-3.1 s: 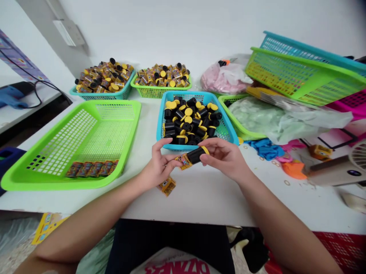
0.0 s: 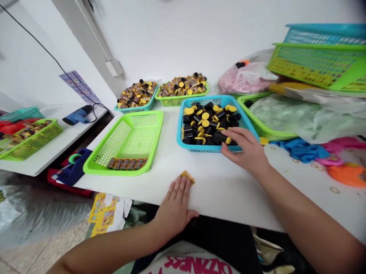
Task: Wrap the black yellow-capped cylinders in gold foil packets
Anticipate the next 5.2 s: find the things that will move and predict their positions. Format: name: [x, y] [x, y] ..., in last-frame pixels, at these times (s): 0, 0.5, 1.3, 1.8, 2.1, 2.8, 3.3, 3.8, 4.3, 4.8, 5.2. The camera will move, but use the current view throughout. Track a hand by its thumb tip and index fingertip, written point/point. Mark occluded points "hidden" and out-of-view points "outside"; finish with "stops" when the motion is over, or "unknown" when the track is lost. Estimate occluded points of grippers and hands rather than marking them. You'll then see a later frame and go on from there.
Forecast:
black cylinder with yellow cap: [222, 138] [217, 141] [211, 145] [220, 144] [211, 152] [206, 157] [198, 159] [202, 171] [196, 158] [193, 164] [191, 162]
gold foil packet: hidden [189, 187] [181, 184] [200, 155] [197, 159] [193, 158] [192, 160] [198, 172] [194, 162] [192, 168] [190, 166]
gold foil packet: [188, 178] [194, 189] [187, 184] stops
left hand: [200, 214]/[190, 184] [188, 189]/[196, 189] [163, 184]/[177, 193] [198, 157]/[203, 139] [199, 164]/[198, 143] [201, 166]/[190, 140] [203, 168]/[190, 140] [204, 183]/[200, 147] [206, 166]/[187, 143] [207, 178]/[196, 154] [197, 168]/[191, 151]
right hand: [224, 143]/[220, 133] [221, 147]/[219, 135] [215, 153]/[212, 139] [227, 145]/[221, 135] [218, 153]/[212, 143] [210, 160]/[204, 149] [202, 166]/[198, 154] [207, 178]/[200, 175] [195, 169]/[193, 150] [195, 173]/[190, 158] [191, 173]/[188, 160]

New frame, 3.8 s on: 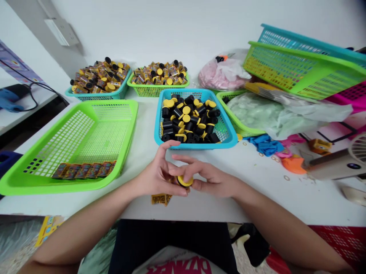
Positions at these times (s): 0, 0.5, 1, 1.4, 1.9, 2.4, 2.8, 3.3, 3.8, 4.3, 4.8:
black cylinder with yellow cap: [184, 178] [177, 162] [173, 169] [171, 167] [93, 141] [108, 151] [117, 157] stops
gold foil packet: [180, 180] [175, 167] [172, 174] [169, 173] [94, 146] [108, 153] [117, 157] stops
black cylinder with yellow cap: hidden hidden hidden hidden hidden [197, 128] [207, 145] [207, 146] [204, 143] [195, 149] [192, 154]
gold foil packet: hidden hidden hidden hidden hidden hidden hidden [159, 205] [186, 155] [185, 158] [177, 159]
left hand: [187, 193]/[181, 147] [188, 171]/[166, 143] [189, 184]/[176, 156] [178, 173]/[171, 154] [109, 141]/[104, 144] [122, 150]/[124, 150] [159, 209]/[164, 186] [151, 218]/[165, 205] [187, 155]/[179, 142] [182, 162]/[167, 157] [185, 165]/[158, 149]
right hand: [190, 187]/[181, 183] [175, 173]/[173, 153] [175, 179]/[170, 165] [171, 179]/[168, 166] [177, 141]/[180, 137] [189, 133]/[193, 124] [199, 146]/[202, 139] [199, 149]/[201, 140] [205, 146]/[203, 132] [199, 146]/[192, 139] [197, 159]/[193, 146]

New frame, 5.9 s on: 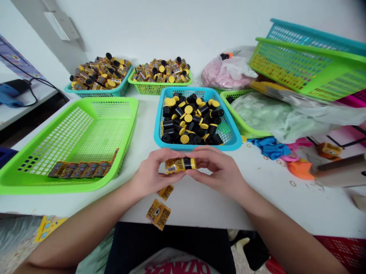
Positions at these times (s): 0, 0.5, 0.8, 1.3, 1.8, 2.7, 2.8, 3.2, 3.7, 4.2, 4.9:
black cylinder with yellow cap: [185, 164] [181, 170] [184, 175] [180, 168] [175, 174] [184, 169] [183, 168] [176, 167] [175, 171] [134, 164] [108, 154]
gold foil packet: [174, 165] [175, 172] [179, 178] [178, 174] [174, 180] [179, 171] [177, 171] [175, 173] [174, 178] [131, 170] [109, 157]
left hand: [183, 176]/[179, 155] [189, 182]/[183, 146] [189, 190]/[188, 147] [195, 182]/[182, 157] [196, 192]/[186, 163] [182, 174]/[181, 154] [183, 174]/[180, 152] [187, 176]/[178, 149] [187, 180]/[179, 148] [140, 172]/[137, 164] [114, 150]/[111, 148]
right hand: [190, 172]/[186, 158] [188, 173]/[190, 173] [193, 175]/[196, 181] [181, 181]/[178, 166] [174, 195]/[173, 172] [180, 174]/[182, 165] [181, 172]/[182, 160] [178, 177]/[171, 162] [177, 186]/[170, 173] [170, 160]/[171, 144] [193, 130]/[195, 123]

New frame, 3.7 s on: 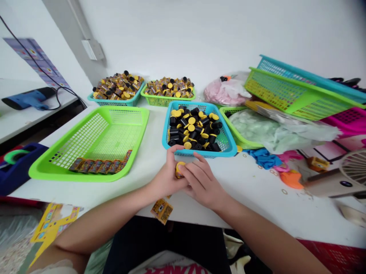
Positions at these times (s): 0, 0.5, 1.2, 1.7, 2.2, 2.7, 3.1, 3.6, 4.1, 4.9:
black cylinder with yellow cap: [181, 169] [150, 159] [122, 153] stops
gold foil packet: [180, 174] [148, 163] [122, 156] stops
black cylinder with yellow cap: hidden hidden [200, 136] [205, 144] [205, 147] [205, 151] [202, 155] [194, 163] [189, 171] [191, 174]
gold foil packet: hidden hidden hidden [162, 210] [172, 169] [186, 163] [187, 166] [184, 165] [188, 175] [188, 178]
left hand: [190, 178]/[184, 151] [155, 165]/[152, 160] [127, 150]/[124, 148] [152, 232]/[165, 219] [179, 173]/[170, 173] [191, 166]/[187, 165] [186, 165]/[187, 174] [188, 170]/[192, 154] [188, 177]/[186, 145] [188, 182]/[184, 144]
right hand: [181, 181]/[177, 169] [177, 159]/[177, 147] [196, 137]/[197, 132] [205, 148]/[206, 138] [207, 152]/[208, 141] [210, 155]/[205, 146] [209, 155]/[203, 149] [198, 169]/[193, 155] [198, 171]/[195, 171] [197, 179]/[188, 166]

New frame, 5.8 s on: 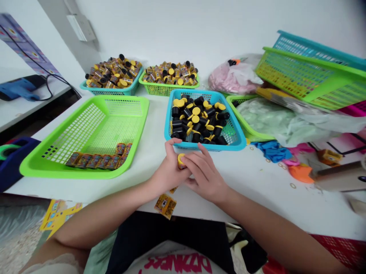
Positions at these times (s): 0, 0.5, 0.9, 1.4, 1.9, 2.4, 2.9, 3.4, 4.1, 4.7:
black cylinder with yellow cap: [182, 161] [146, 154] [104, 145] [108, 147] [112, 149] stops
gold foil packet: [181, 165] [144, 159] [105, 147] [108, 148] [112, 149] stops
black cylinder with yellow cap: hidden hidden hidden [199, 123] [221, 138] [216, 146] [198, 153] [197, 164] [185, 162] [183, 160]
gold foil packet: [165, 205] [165, 205] [165, 205] [165, 205] [174, 213] [195, 156] [184, 157] [188, 170] [183, 168] [181, 165]
left hand: [193, 168]/[183, 146] [158, 160]/[147, 152] [111, 143]/[105, 141] [130, 148]/[133, 136] [167, 220]/[177, 217] [196, 154]/[196, 161] [195, 163]/[195, 141] [196, 174]/[192, 154] [199, 172]/[190, 149] [192, 170]/[180, 145]
right hand: [181, 174]/[178, 159] [168, 167]/[169, 139] [179, 132]/[170, 132] [197, 130]/[192, 116] [209, 144]/[211, 130] [215, 144]/[211, 134] [195, 167]/[197, 149] [200, 172]/[195, 157] [182, 176]/[181, 157] [183, 174]/[175, 164]

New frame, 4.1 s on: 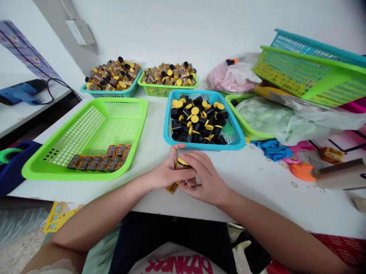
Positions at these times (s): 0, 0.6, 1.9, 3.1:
black cylinder with yellow cap: [184, 162] [182, 161] hidden [108, 148]
gold foil packet: [182, 168] [179, 165] hidden [108, 148]
black cylinder with yellow cap: hidden hidden [212, 132] [200, 151]
gold foil packet: [172, 187] [172, 187] [172, 187] [186, 156]
left hand: [197, 172]/[189, 150] [191, 170]/[179, 146] [132, 150]/[134, 139] [188, 160]/[183, 138]
right hand: [181, 176]/[179, 158] [182, 174]/[174, 165] [209, 135]/[214, 125] [206, 148]/[199, 142]

